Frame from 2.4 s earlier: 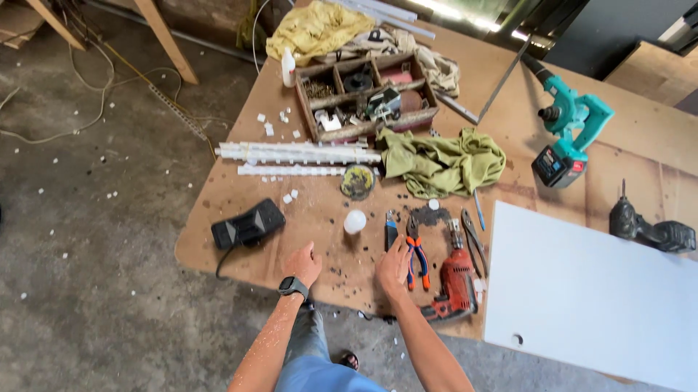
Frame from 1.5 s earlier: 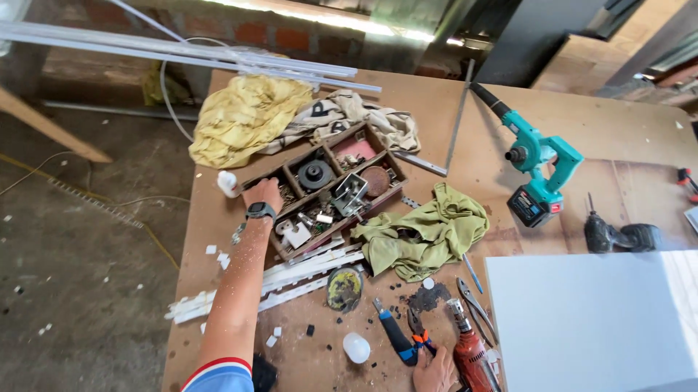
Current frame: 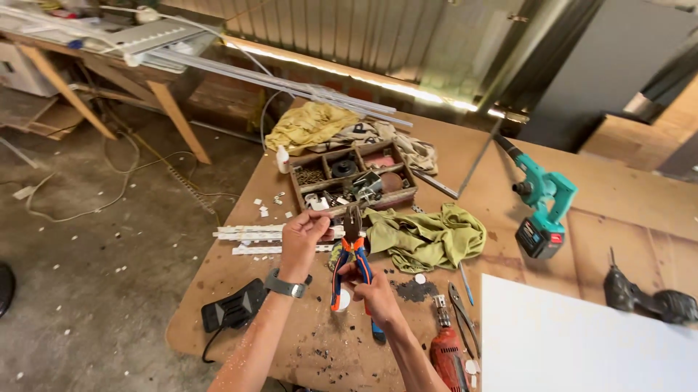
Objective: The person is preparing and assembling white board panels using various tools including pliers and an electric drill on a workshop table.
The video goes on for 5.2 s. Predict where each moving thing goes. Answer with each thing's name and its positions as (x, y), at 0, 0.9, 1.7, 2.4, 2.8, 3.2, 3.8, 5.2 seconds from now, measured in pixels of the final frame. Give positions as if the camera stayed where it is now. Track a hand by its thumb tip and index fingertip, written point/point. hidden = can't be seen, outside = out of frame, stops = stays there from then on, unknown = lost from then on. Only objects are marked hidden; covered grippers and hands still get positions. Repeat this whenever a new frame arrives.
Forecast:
orange and blue pliers: (352, 253) (341, 253) (332, 248) (328, 242) (328, 242) (322, 240) (313, 230) (316, 229)
left hand: (326, 220)/(330, 217) (323, 223)/(323, 222) (317, 216)/(317, 218) (307, 217)/(310, 215) (308, 220)/(309, 216) (303, 217)/(304, 214) (292, 203)/(293, 200) (276, 202)/(279, 204)
right hand: (354, 290)/(343, 276) (353, 293)/(341, 273) (343, 285)/(332, 257) (337, 275)/(330, 244) (335, 276)/(333, 249) (334, 272)/(328, 242) (320, 264)/(314, 219) (316, 265)/(309, 236)

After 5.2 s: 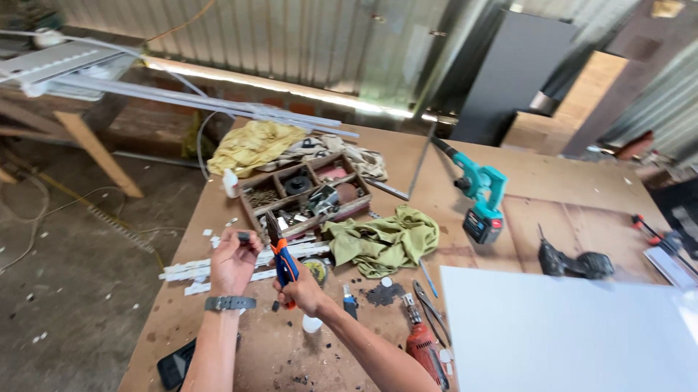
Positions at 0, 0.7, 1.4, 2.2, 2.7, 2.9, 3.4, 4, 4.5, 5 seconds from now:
orange and blue pliers: (281, 255) (332, 312) (329, 294) (319, 300) (281, 299) (275, 293) (260, 280) (248, 274) (245, 271) (256, 270)
small black plastic piece: (243, 237) (234, 294) (227, 342) (279, 300) (268, 265) (260, 261) (242, 249) (230, 247) (227, 242) (239, 245)
left hand: (235, 233)/(239, 235) (335, 315)/(342, 301) (218, 346)/(218, 343) (266, 293)/(280, 296) (258, 260)/(267, 261) (258, 256)/(261, 257) (238, 254)/(237, 250) (225, 252)/(226, 248) (223, 252)/(223, 250) (234, 246)/(235, 245)
right hand: (286, 293)/(275, 264) (309, 338)/(323, 323) (325, 325)/(340, 308) (334, 310)/(331, 311) (303, 332)/(283, 319) (298, 331)/(278, 316) (282, 316)/(266, 301) (275, 311)/(261, 285) (281, 299)/(256, 250) (281, 298)/(265, 265)

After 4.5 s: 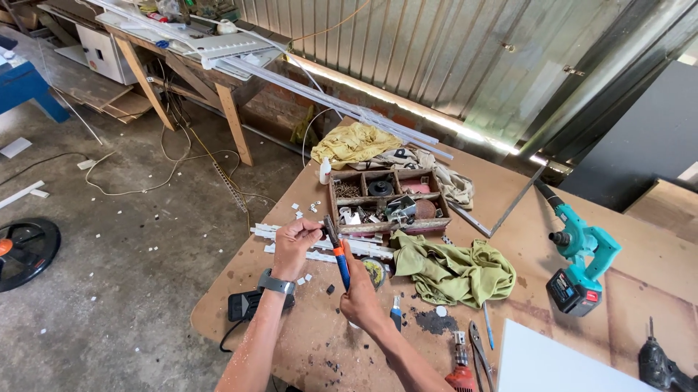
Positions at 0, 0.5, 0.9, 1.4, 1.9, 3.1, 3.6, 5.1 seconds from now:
orange and blue pliers: (339, 254) (345, 256) (356, 299) (406, 313) (413, 301) stops
blue and black utility knife: (396, 317) (396, 317) (396, 317) (396, 317) (352, 343) (288, 319) (291, 322) (295, 318)
small black plastic piece: (325, 224) (333, 231) (337, 276) (281, 331) (294, 314) (301, 316) (299, 311) (301, 309)
left hand: (319, 232)/(320, 230) (328, 230)/(330, 230) (328, 268)/(330, 268) (276, 325)/(282, 324) (291, 310)/(293, 309) (300, 310)/(299, 311) (299, 311)/(298, 307) (300, 309)/(299, 305)
right hand: (355, 291)/(347, 240) (355, 290)/(349, 256) (359, 329)/(356, 303) (387, 334)/(411, 311) (366, 351)/(359, 350) (299, 345)/(314, 323) stops

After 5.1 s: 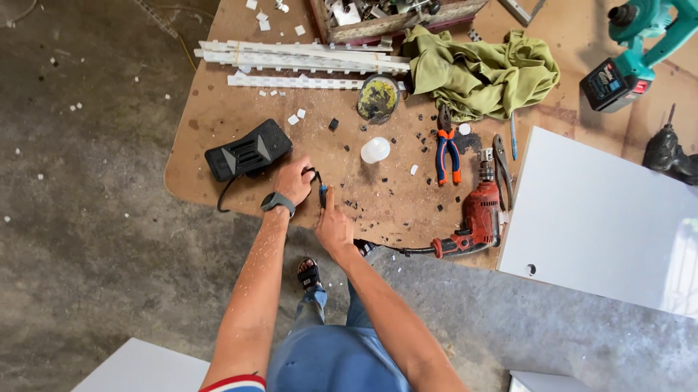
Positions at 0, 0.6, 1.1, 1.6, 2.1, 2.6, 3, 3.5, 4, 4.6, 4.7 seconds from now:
blue and black utility knife: (324, 196) (322, 194) (320, 194) (315, 193) (314, 193) (314, 196) (314, 196) (313, 195) (309, 194) (308, 192) (311, 200)
small black plastic piece: (312, 173) (302, 173) (304, 179) (303, 181) (302, 182) (302, 184) stops
left hand: (310, 173)/(308, 169) (297, 171)/(295, 167) (299, 176)/(297, 179) (302, 176)/(298, 181) (299, 174)/(298, 179) (299, 178)/(297, 182) stops
right hand: (322, 212)/(335, 185) (322, 210)/(334, 184) (319, 208)/(332, 184) (317, 207)/(323, 182) (318, 206)/(322, 181) (318, 210)/(321, 184) (320, 208)/(320, 187) (319, 209)/(322, 185) (318, 215)/(319, 183) (316, 220)/(317, 181) (319, 226)/(321, 187)

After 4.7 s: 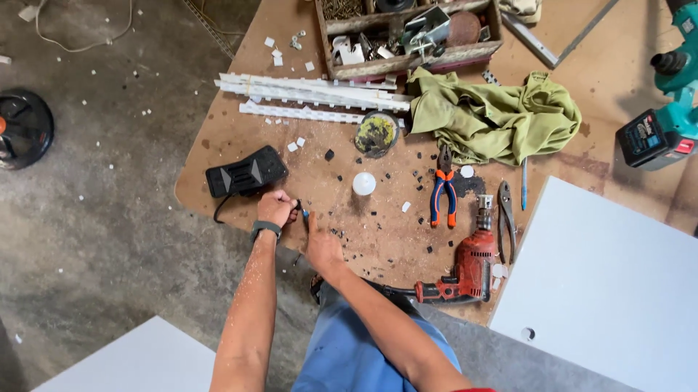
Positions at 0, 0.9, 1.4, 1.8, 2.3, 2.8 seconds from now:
blue and black utility knife: (306, 220) (308, 219) (306, 218) (311, 216) (335, 209) (360, 249)
small black plastic piece: (298, 207) (294, 204) (295, 201) (295, 203) (302, 187) (321, 164)
left hand: (294, 197)/(291, 200) (295, 207)/(291, 202) (291, 201)/(293, 199) (292, 202)/(294, 196) (304, 185)/(304, 183) (325, 165)/(321, 161)
right hand: (311, 246)/(317, 208) (310, 234)/(316, 204) (309, 241)/(314, 206) (314, 232)/(320, 205) (335, 226)/(346, 198) (364, 252)/(361, 242)

